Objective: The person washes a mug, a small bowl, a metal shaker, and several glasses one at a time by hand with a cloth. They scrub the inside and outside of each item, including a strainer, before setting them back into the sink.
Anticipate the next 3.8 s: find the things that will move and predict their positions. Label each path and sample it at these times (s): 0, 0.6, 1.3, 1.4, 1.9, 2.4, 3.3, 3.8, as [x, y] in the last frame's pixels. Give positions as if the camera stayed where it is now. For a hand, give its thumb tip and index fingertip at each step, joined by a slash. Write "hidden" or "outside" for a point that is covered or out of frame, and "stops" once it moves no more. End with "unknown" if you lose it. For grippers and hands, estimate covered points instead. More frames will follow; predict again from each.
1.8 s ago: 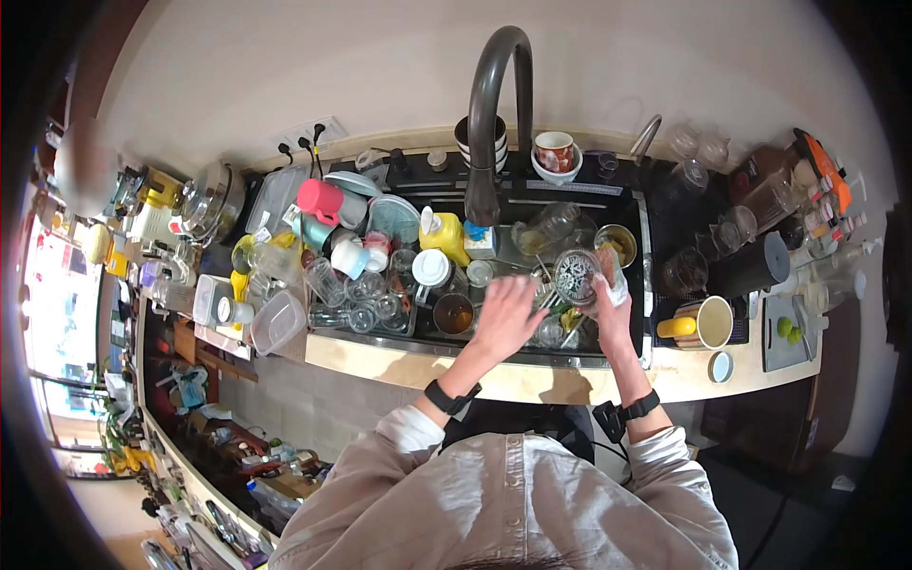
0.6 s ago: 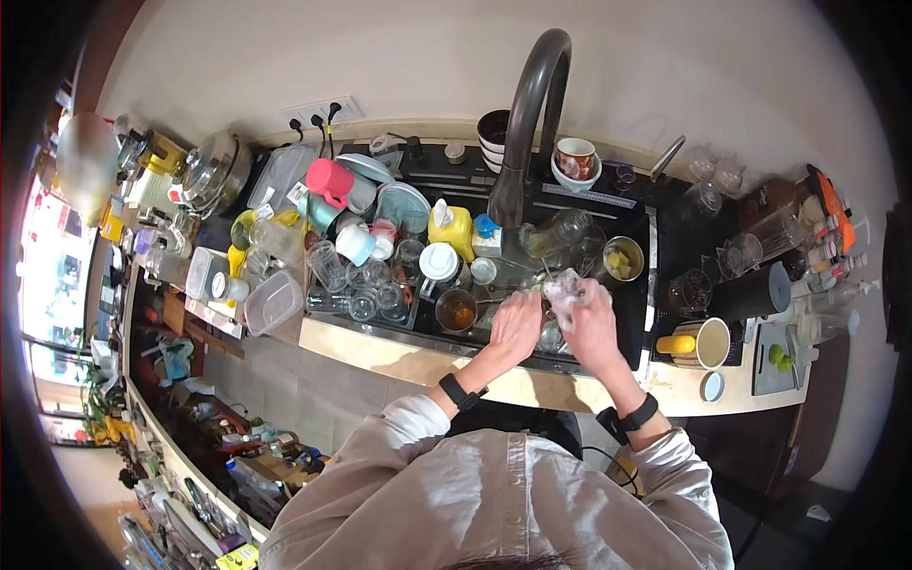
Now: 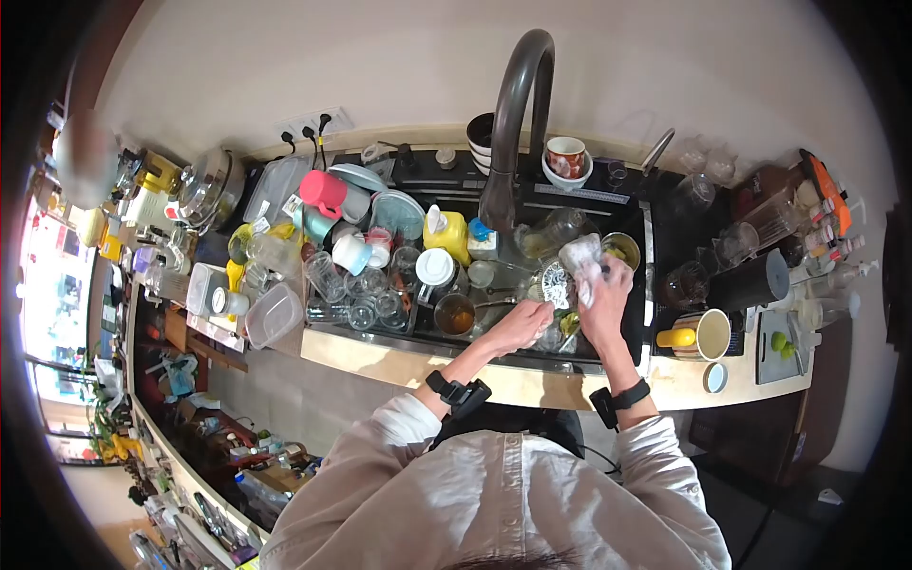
soapy dish cloth: [581, 261] [568, 287] [571, 285] [568, 287] [553, 317] [530, 284] [567, 304] [591, 344]
round metal strainer: [554, 284] [534, 289] [516, 256] [513, 260] [523, 282] [518, 276] [505, 276] hidden
tall metal shaker: [453, 315] [453, 315] [453, 315] [453, 315] [453, 315] [453, 315] [482, 314] [545, 305]
left hand: [552, 307]/[541, 328] [541, 311]/[528, 331] [523, 282]/[523, 310] [525, 282]/[524, 309] [536, 304]/[531, 323] [468, 327]/[459, 300] [496, 338]/[486, 298] [537, 295]/[522, 268]
right hand: [581, 286]/[584, 265] [570, 308]/[571, 295] [580, 284]/[574, 262] [575, 277]/[570, 263] [545, 288]/[538, 299] [516, 280]/[521, 276] [559, 301]/[561, 294] [590, 309]/[573, 318]

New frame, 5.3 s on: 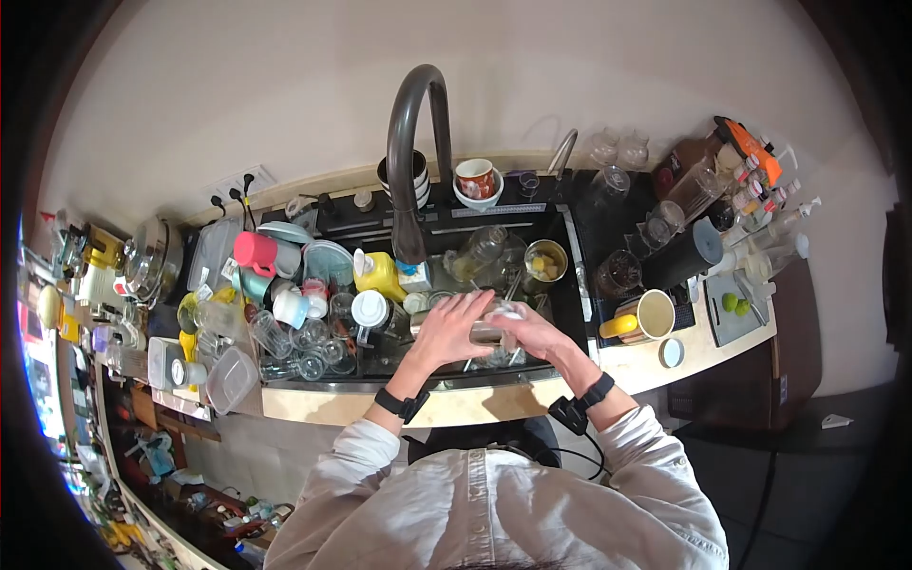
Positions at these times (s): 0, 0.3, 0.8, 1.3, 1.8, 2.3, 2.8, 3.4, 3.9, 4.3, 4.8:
soapy dish cloth: [504, 322] [510, 327] [497, 353] hidden hidden hidden [491, 334] [519, 300] [494, 282] [490, 283] [486, 291]
tall metal shaker: [463, 328] [466, 315] [470, 323] [460, 319] [446, 319] [454, 317] [436, 309] [464, 318] [469, 310] [463, 310] [455, 337]
left hand: [487, 342]/[487, 293] [443, 293]/[427, 284] [468, 295]/[470, 304] [464, 298]/[472, 305] [452, 293]/[453, 292] [453, 294]/[462, 297] [433, 283]/[438, 290] [446, 323]/[462, 295] [482, 342]/[458, 295] [487, 335]/[465, 302] [489, 326]/[465, 301]
right hand: [490, 316]/[487, 317] [492, 323]/[488, 326] [471, 350]/[464, 333] [448, 337]/[442, 317] [440, 333]/[437, 315] [453, 320]/[450, 308] [495, 312]/[482, 315] [507, 280]/[499, 300] [478, 270]/[492, 287] [475, 273]/[489, 286] [464, 285]/[479, 289]

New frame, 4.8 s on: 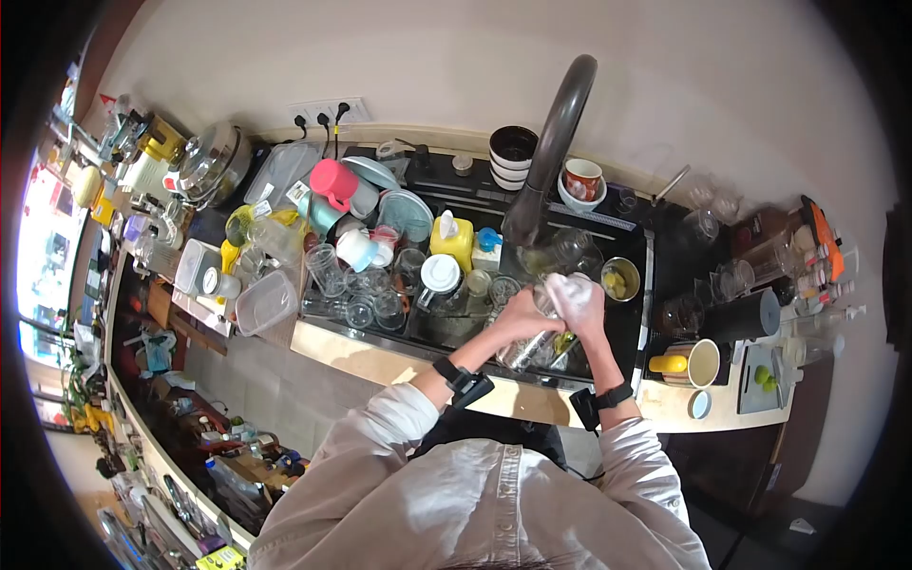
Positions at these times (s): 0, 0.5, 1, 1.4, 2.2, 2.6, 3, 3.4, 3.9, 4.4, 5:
soapy dish cloth: [569, 292] [550, 292] [582, 294] [581, 335] [554, 320] [568, 316] [580, 318] [546, 319] [572, 322] [550, 313] [554, 323]
tall metal shaker: [533, 329] [522, 324] [518, 301] [509, 302] [483, 326] [452, 324] stops
small clear glass: hidden hidden hidden hidden hidden [528, 294] [534, 304] [536, 307] [546, 314] [543, 301] [537, 306]
left hand: [562, 327]/[542, 296] [549, 316]/[539, 286] [529, 326]/[512, 275] [514, 330]/[502, 282] [478, 354]/[485, 305] [540, 291]/[528, 285] [535, 283]/[536, 284] [541, 282]/[549, 288] [564, 333]/[555, 298] [544, 278]/[552, 284] [543, 293]/[545, 295]
right hand: [551, 280]/[561, 288] [535, 282]/[547, 287] [577, 287]/[583, 287] [576, 332]/[584, 324] [548, 324]/[544, 317] [564, 302]/[554, 303] [577, 307]/[572, 307] [532, 317]/[535, 303] [570, 291]/[551, 295] [539, 324]/[541, 311] [567, 296]/[548, 298]

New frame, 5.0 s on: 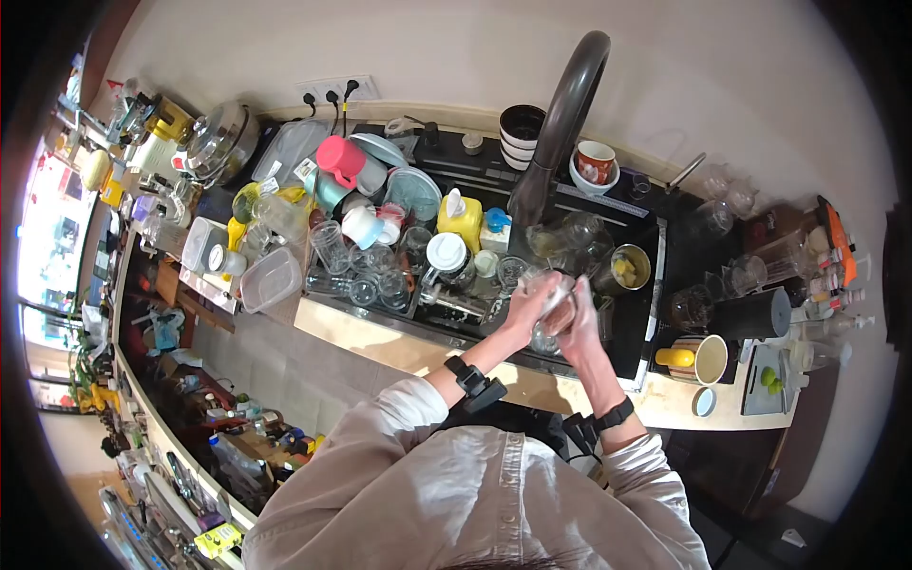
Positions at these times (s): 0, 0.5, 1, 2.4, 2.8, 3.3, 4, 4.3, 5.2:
soapy dish cloth: [560, 308] [576, 308] [578, 312] [554, 303] [567, 290] [572, 329] [575, 314] [581, 294] [571, 306]
tall metal shaker: [453, 305] [453, 305] [475, 312] [451, 306] stops
small clear glass: [543, 289] [467, 298] hidden hidden hidden hidden hidden hidden hidden
wide clear glass: hidden hidden hidden [553, 286] [549, 279] [536, 281] [549, 287] [540, 287] [534, 287]
left hand: [550, 277]/[552, 279] [492, 298]/[468, 302] [463, 304]/[446, 297] [550, 269]/[557, 273] [568, 282]/[554, 266] [558, 302]/[540, 270] [557, 308]/[543, 254] [535, 279]/[534, 259] [541, 301]/[542, 265]
right hand: [574, 280]/[555, 282] [576, 313]/[575, 307] [577, 313]/[573, 316] [546, 314]/[546, 307] [554, 299]/[550, 290] [576, 318]/[564, 313] [577, 289]/[572, 280] [572, 294]/[576, 279] [565, 306]/[561, 301]

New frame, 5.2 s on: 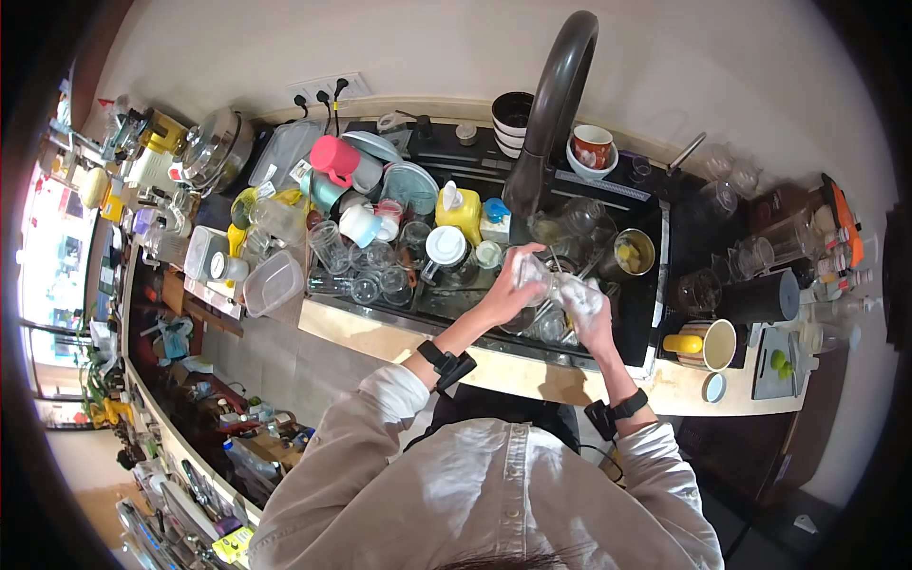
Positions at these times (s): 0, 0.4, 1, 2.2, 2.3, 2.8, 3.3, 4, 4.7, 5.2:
soapy dish cloth: [574, 295] [585, 316] [584, 315] [582, 317] [578, 305] [574, 288] [563, 297] [557, 301] [558, 292] [549, 298]
wide clear glass: [534, 278] [519, 307] [485, 297] stops
small clear shot glass: hidden hidden hidden [553, 280] [553, 281] [564, 277] [549, 273] [526, 269] [502, 281] [486, 291]
left hand: [543, 292]/[543, 254] [528, 331]/[532, 287] [503, 320]/[491, 267] [569, 290]/[556, 264] [562, 275]/[553, 266] [564, 267]/[566, 264] [549, 256]/[550, 259] [538, 271]/[534, 276] [518, 291]/[520, 276] [493, 304]/[488, 284]
right hand: [568, 296]/[563, 291] [577, 318]/[585, 312] [574, 315]/[586, 307] [583, 295]/[571, 303] [577, 291]/[567, 294] [563, 297]/[564, 285] [557, 283]/[550, 271] [544, 309]/[545, 301] [551, 308]/[558, 299] [541, 313]/[549, 304]

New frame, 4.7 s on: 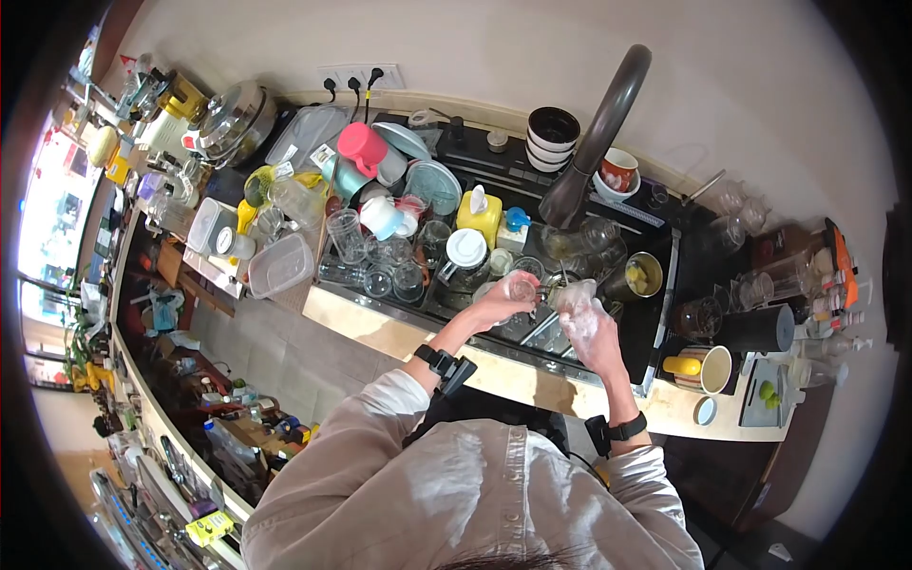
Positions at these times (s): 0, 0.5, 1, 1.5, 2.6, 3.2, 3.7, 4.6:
soapy dish cloth: [574, 305] [565, 310] [560, 315] [563, 334] [593, 306] [582, 310] [575, 317] [488, 296]
small clear shot glass: [520, 289] [501, 297] [500, 296] hidden hidden hidden hidden hidden
small round glass bowl: hidden hidden hidden [562, 310] [571, 309] [541, 299] [545, 290] [462, 284]
left hand: [535, 300]/[538, 285] [507, 310]/[504, 291] [525, 296]/[517, 285] [555, 285]/[563, 290] [553, 288]/[563, 282] [536, 268]/[538, 280] [555, 294]/[542, 293] [470, 273]/[462, 285]
right hand: [567, 320]/[574, 311] [557, 324]/[564, 315] [550, 328]/[557, 315] [551, 340]/[559, 320] [599, 284]/[579, 283] [574, 321]/[577, 300] [576, 309]/[565, 302] [497, 304]/[501, 301]

